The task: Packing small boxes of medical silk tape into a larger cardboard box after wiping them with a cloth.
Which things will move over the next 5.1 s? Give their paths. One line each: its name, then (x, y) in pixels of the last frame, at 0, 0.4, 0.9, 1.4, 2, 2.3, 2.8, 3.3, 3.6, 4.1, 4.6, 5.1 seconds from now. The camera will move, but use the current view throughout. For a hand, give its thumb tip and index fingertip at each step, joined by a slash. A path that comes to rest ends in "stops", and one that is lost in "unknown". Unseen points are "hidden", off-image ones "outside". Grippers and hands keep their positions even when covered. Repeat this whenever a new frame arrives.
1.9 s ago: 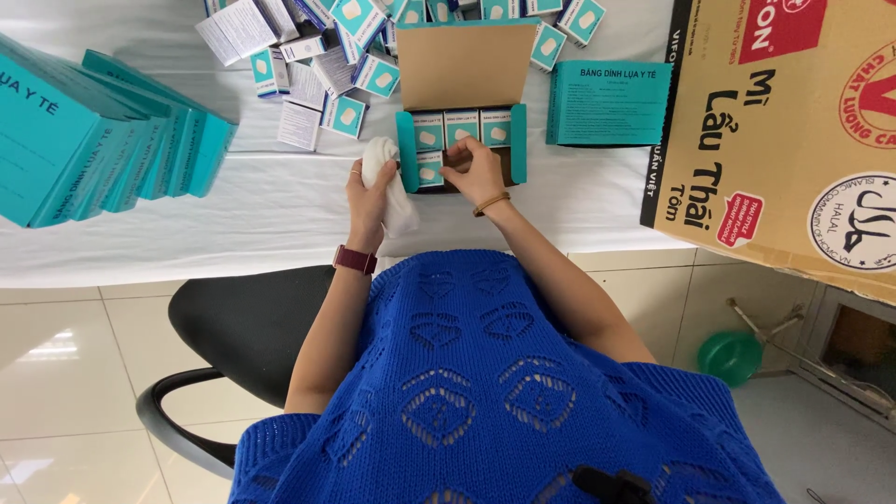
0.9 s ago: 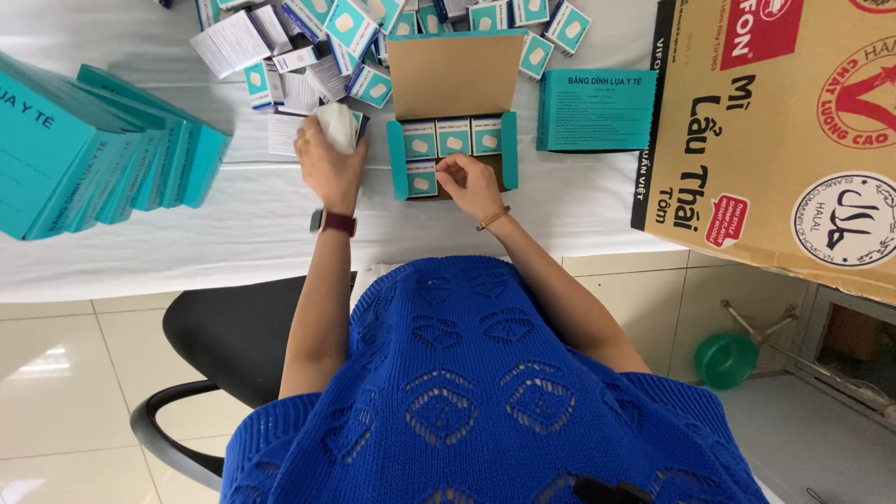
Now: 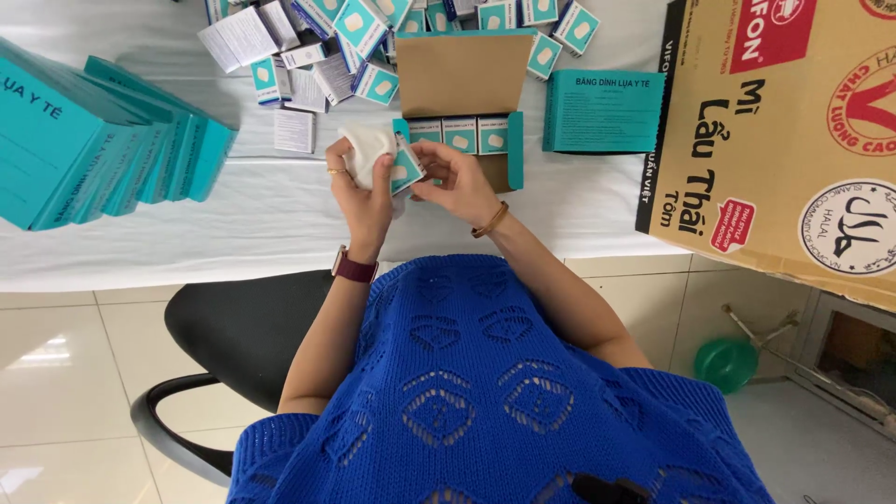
white wiping cloth: (370, 151) (374, 170) (388, 166) (335, 172) (259, 154) (270, 140) (340, 200) (396, 152) (397, 150) (391, 151) (379, 149) (370, 154)
small teal and white tape box: (403, 168) (412, 164) (424, 174) (463, 175) (456, 176) stops
small teal and white tape box: (293, 130) (293, 130) (293, 130) (293, 130) (293, 130) (289, 133) (345, 142) (426, 139) (428, 151) (432, 154) (458, 151) (481, 168)
left hand: (387, 157)/(358, 143) (355, 155)/(354, 143) (399, 159)/(377, 152) (333, 150)/(315, 150) (281, 149)/(255, 152) (325, 153)/(260, 133) (316, 159)/(310, 138) (394, 169)/(374, 137) (405, 160)/(394, 144) (425, 173)/(394, 140) (393, 148)/(386, 136) (389, 157)/(381, 147)
right hand: (415, 188)/(411, 147) (424, 174)/(425, 145) (425, 184)/(434, 163) (463, 161)/(475, 155) (465, 166)/(476, 154) (465, 161)/(469, 140) (426, 159)/(433, 127) (437, 151)/(432, 126) (430, 173)/(425, 129) (428, 171)/(434, 147) (460, 162)/(460, 123) (482, 169)/(494, 149)

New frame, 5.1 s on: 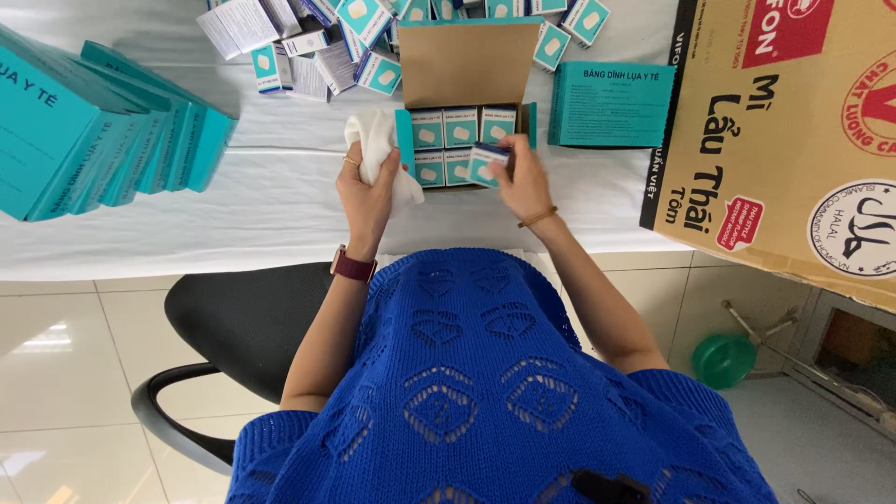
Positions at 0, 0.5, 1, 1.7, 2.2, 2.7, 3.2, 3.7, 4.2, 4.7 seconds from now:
white wiping cloth: (377, 148) (371, 147) (364, 148) (345, 142) (262, 92) (260, 95) (403, 183) (409, 153) (408, 159) (415, 141)
small teal and white tape box: (269, 67) (269, 67) (269, 67) (269, 67) (269, 67) (258, 83) (422, 162) (444, 154) (441, 148) (453, 160)
left hand: (395, 152)/(388, 141) (387, 149)/(379, 140) (383, 150)/(375, 142) (360, 147)/(352, 138) (293, 105)/(253, 91) (289, 105)/(251, 96) (418, 207)/(402, 180) (414, 154)/(402, 136) (433, 162)/(412, 135) (447, 162)/(408, 122)
right hand: (489, 165)/(501, 145) (501, 158)/(500, 148) (500, 147)/(507, 144) (511, 151)/(508, 138) (508, 160)/(514, 137) (487, 168)/(488, 147) (436, 147)/(422, 142) (443, 166)/(446, 149) (448, 167)/(466, 134) (443, 166)/(461, 141)

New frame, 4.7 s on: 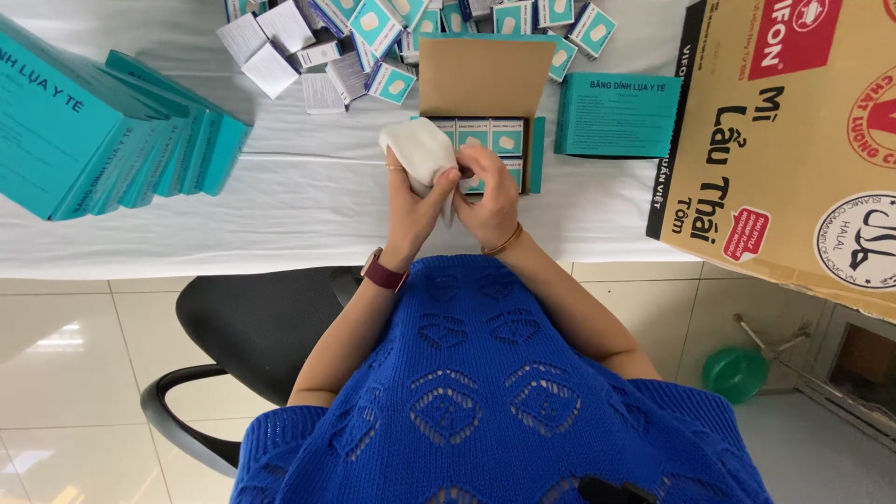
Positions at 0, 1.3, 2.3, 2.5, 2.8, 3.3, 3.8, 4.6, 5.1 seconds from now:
white wiping cloth: (420, 151) (418, 172) (371, 168) (360, 165) (317, 127) (354, 2) (388, 145) (421, 174) (447, 217)
small teal and white tape box: (456, 169) (452, 170) (500, 139) (499, 134) (509, 135) stops
small teal and white tape box: hidden hidden hidden hidden hidden hidden (418, 144) (446, 165) (459, 179)
left hand: (451, 171)/(413, 132) (440, 188)/(432, 164) (364, 147)/(367, 144) (352, 150)/(356, 146) (333, 122)/(320, 113) (392, 41)/outside (409, 156)/(393, 136) (422, 164)/(418, 153) (441, 213)/(454, 168)
right hand: (447, 175)/(464, 151) (445, 196)/(452, 147) (505, 158)/(502, 118) (504, 158)/(503, 115) (490, 157)/(496, 120) (476, 163)/(474, 134) (440, 181)/(432, 123) (463, 185)/(459, 156) (472, 190)/(468, 165)

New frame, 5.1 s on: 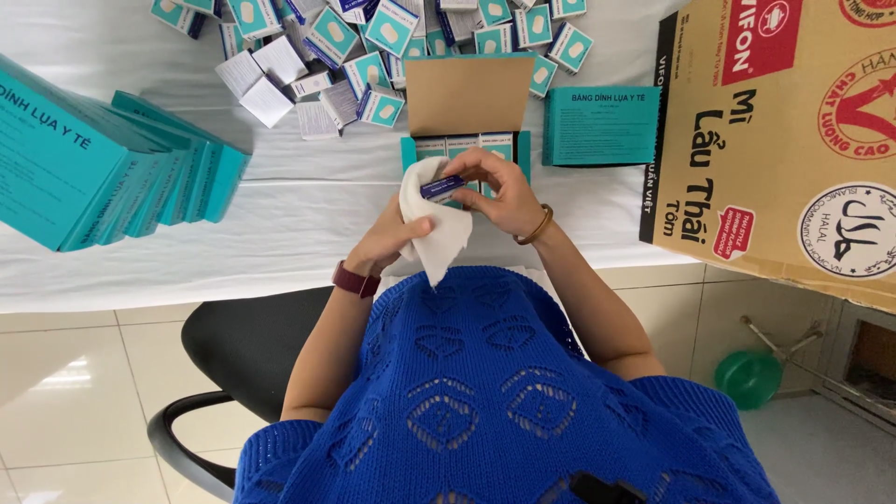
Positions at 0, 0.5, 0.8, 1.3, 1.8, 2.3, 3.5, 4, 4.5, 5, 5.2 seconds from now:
white wiping cloth: (434, 224) (426, 188) (363, 170) (357, 169) (352, 87) (354, 124) (415, 181) (423, 186) (357, 175) (345, 177) (308, 157)
small teal and white tape box: (442, 186) (461, 184) (489, 179) (491, 180) hidden hidden hidden hidden hidden hidden hidden
small teal and white tape box: (381, 106) (381, 106) (381, 106) (381, 106) (386, 99) (392, 137) (450, 177) (445, 169) (454, 160) (458, 146) (460, 148)
left hand: (427, 220)/(439, 176) (422, 180)/(429, 187) (348, 158)/(361, 172) (342, 162)/(352, 160) (389, 117)/(339, 80) (380, 135)/(359, 116) (438, 207)/(430, 182) (430, 187)/(429, 178) (345, 165)/(362, 183) (328, 169)/(349, 174) (322, 157)/(326, 165)
right hand: (456, 197)/(450, 173) (461, 205)/(445, 151) (496, 196)/(483, 159) (494, 198)/(488, 160) (468, 191)/(468, 167) (451, 180)/(453, 158) (453, 194)/(448, 171) (446, 205)/(454, 163) (458, 184)/(454, 138) (466, 168)/(460, 128) (463, 172)/(461, 134)

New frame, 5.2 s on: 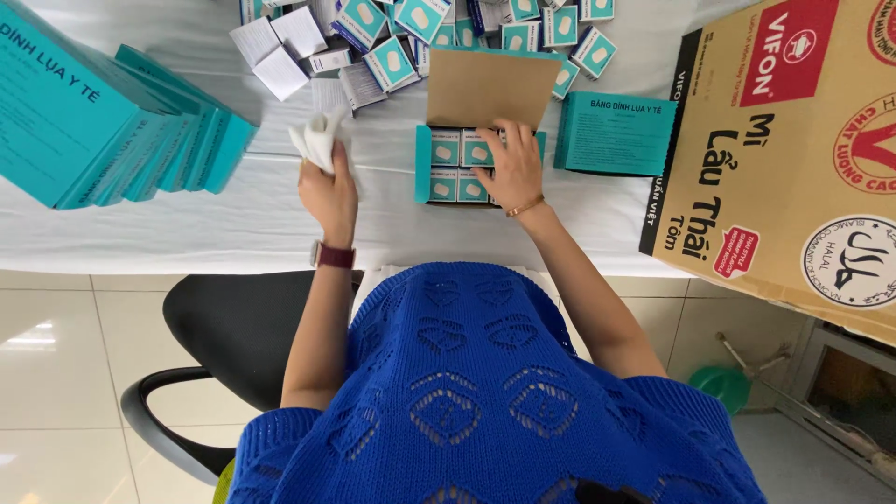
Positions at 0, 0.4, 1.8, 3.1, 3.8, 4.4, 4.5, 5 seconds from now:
white wiping cloth: (321, 143) (314, 93) (421, 161) (340, 158) (329, 57) (391, 165) (402, 167) (427, 181)
small teal and white tape box: (330, 97) (327, 96) (445, 159) (476, 183) (475, 185) hidden hidden hidden
small teal and white tape box: (330, 60) (330, 60) (330, 60) (330, 60) (358, 91) (380, 115) (401, 136) (419, 157)
left hand: (336, 144)/(337, 152) (363, 121)/(294, 92) (430, 161)/(412, 138) (321, 146)/(329, 136) (333, 84)/(320, 52) (367, 142)/(373, 129) (384, 158)/(391, 141) (421, 174)/(413, 156)
right hand: (476, 172)/(479, 134) (468, 181)/(472, 152) (446, 184)/(443, 163) (473, 182)/(474, 170) (470, 184)/(471, 177) (439, 160)/(431, 151) (436, 152)/(425, 143) (432, 202)/(426, 175)

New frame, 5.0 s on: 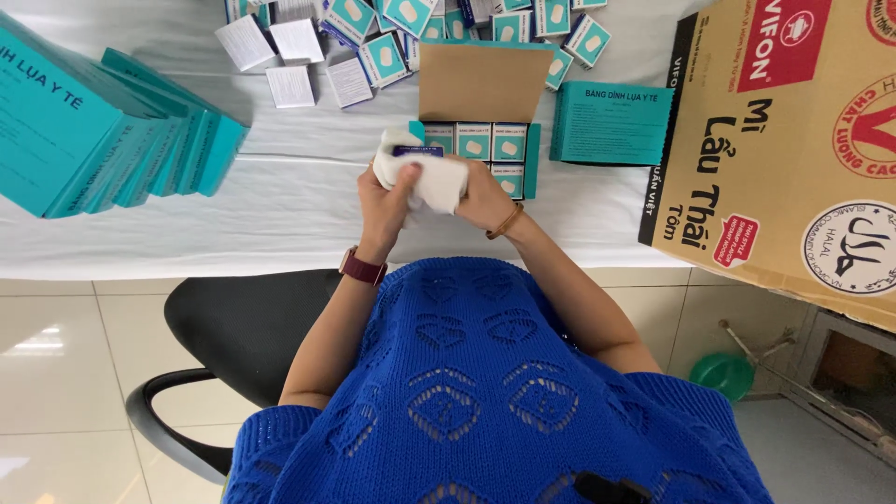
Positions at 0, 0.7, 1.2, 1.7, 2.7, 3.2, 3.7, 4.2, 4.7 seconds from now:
white wiping cloth: (426, 176) (405, 160) (411, 154) (338, 162) (349, 69) (375, 187) (401, 162) (412, 176) (452, 234)
small teal and white tape box: (417, 153) (425, 173) (444, 170) (444, 146) (429, 184) stops
small teal and white tape box: (350, 81) (350, 81) (350, 81) (350, 81) (356, 72) (403, 144) (447, 164) (464, 203) (502, 256)
left hand: (420, 170)/(412, 151) (421, 163)/(407, 141) (430, 175)/(420, 150) (341, 154)/(343, 143) (366, 104)/(342, 58) (378, 131)/(395, 133) (388, 163)/(399, 140) (441, 187)/(432, 168) (469, 234)/(459, 222)
right hand: (432, 197)/(425, 171) (430, 187)/(427, 157) (447, 185)/(448, 155) (447, 151)/(456, 127) (448, 163)/(451, 138) (413, 179)/(410, 118) (435, 182)/(445, 128) (448, 209)/(460, 168) (479, 240)/(473, 218)

